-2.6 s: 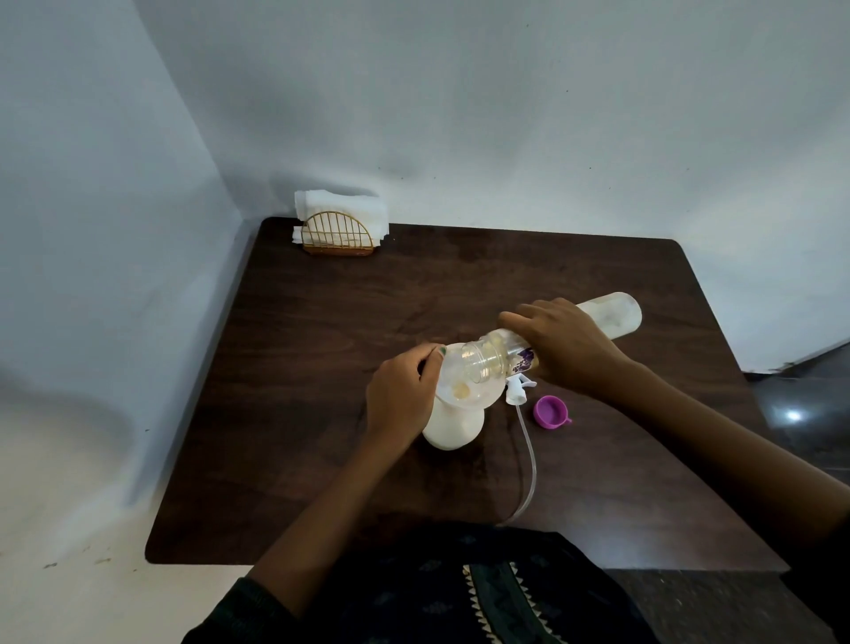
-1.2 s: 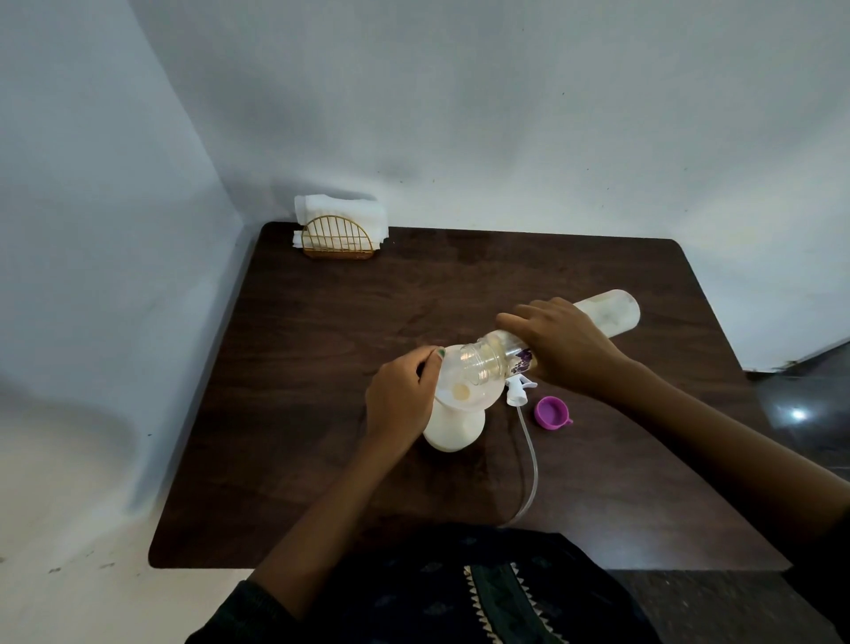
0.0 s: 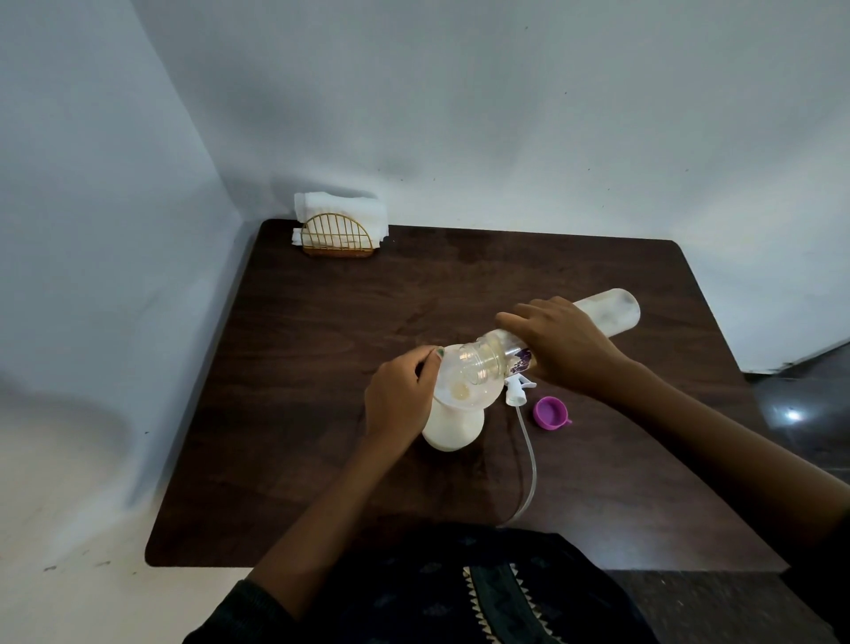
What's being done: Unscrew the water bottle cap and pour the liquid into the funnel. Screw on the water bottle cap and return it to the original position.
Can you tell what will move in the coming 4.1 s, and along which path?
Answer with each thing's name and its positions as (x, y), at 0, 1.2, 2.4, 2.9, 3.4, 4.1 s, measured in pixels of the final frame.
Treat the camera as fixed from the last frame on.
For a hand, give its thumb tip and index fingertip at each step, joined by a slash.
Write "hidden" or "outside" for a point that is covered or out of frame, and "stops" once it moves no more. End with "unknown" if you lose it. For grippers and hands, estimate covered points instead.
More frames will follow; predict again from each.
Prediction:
clear water bottle: (547, 336) (536, 350) (520, 231) (499, 218) (480, 212) (440, 110)
purple bottle cap: (550, 413) (550, 413) (550, 413) (549, 409) (568, 318) outside
left hand: (433, 349)/(437, 348) (441, 344)/(445, 349) (571, 202)/(546, 166) (545, 192)/(513, 162) (526, 179)/(493, 150) (505, 14)/outside
right hand: (525, 358)/(503, 326) (508, 373)/(507, 334) (483, 239)/(511, 188) (538, 431)/(543, 386) (546, 320)/(561, 318) outside

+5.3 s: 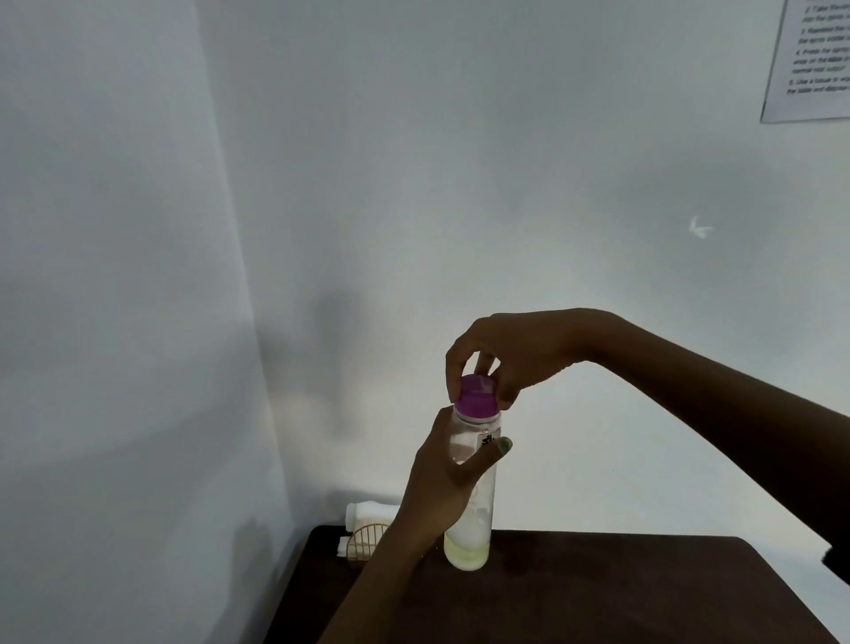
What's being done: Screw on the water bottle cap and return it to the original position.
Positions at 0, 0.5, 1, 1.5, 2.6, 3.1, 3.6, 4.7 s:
clear water bottle: (471, 487) (477, 496) (484, 507) (485, 516) (473, 508) (473, 512) (470, 516) (490, 547)
purple bottle cap: (477, 396) (475, 401) (489, 418) (495, 427) (472, 417) (475, 423) (469, 428) (484, 470)
left hand: (511, 438)/(482, 407) (510, 443)/(489, 413) (520, 462)/(497, 428) (524, 469)/(495, 419) (507, 455)/(480, 420) (503, 457)/(480, 425) (503, 463)/(476, 428) (519, 512)/(496, 484)
right hand: (504, 405)/(455, 399) (486, 414)/(449, 397) (484, 435)/(467, 412) (459, 438)/(488, 409) (458, 409)/(446, 410) (471, 413)/(449, 408) (470, 423)/(435, 413) (477, 493)/(471, 466)

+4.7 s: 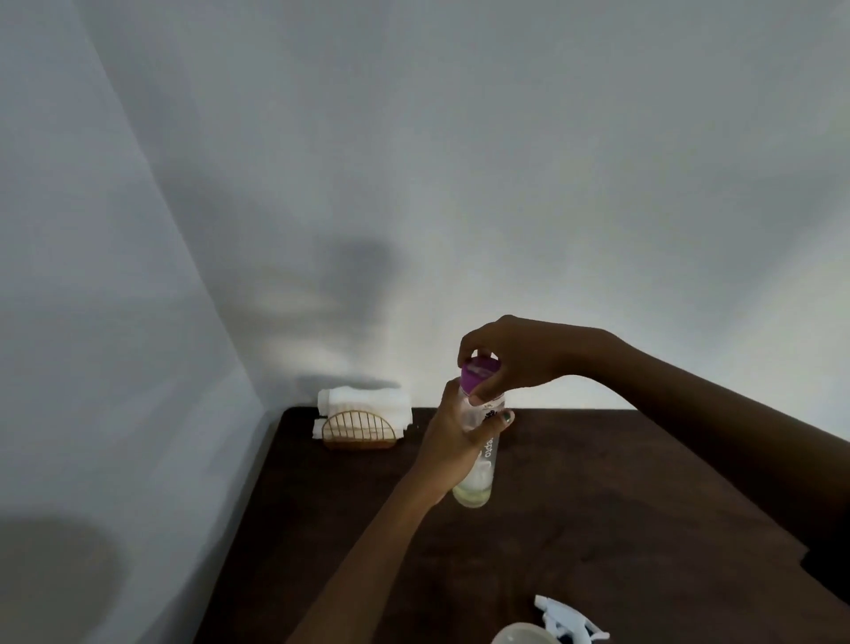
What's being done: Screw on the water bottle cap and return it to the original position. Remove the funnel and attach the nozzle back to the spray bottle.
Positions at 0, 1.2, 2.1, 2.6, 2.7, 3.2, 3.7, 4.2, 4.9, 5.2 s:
clear water bottle: (478, 449) (458, 401) stops
purple bottle cap: (479, 376) (459, 363) stops
white plastic funnel: (525, 636) (525, 636) outside outside outside (542, 643) (535, 518) (508, 434) (516, 421) (516, 421)
left hand: (516, 416)/(488, 382) (478, 418)/(437, 388) outside outside outside outside (520, 516)/(519, 505) (520, 444)/(481, 427) (487, 475)/(464, 451) (444, 612)/(445, 589)
right hand: (469, 398)/(461, 366) (457, 384)/(444, 343) outside/(521, 614) outside/(534, 624) outside/(535, 633) (577, 626)/(554, 603) (559, 514)/(549, 489) (526, 474)/(529, 416) (546, 485)/(556, 449) (582, 587)/(600, 561)

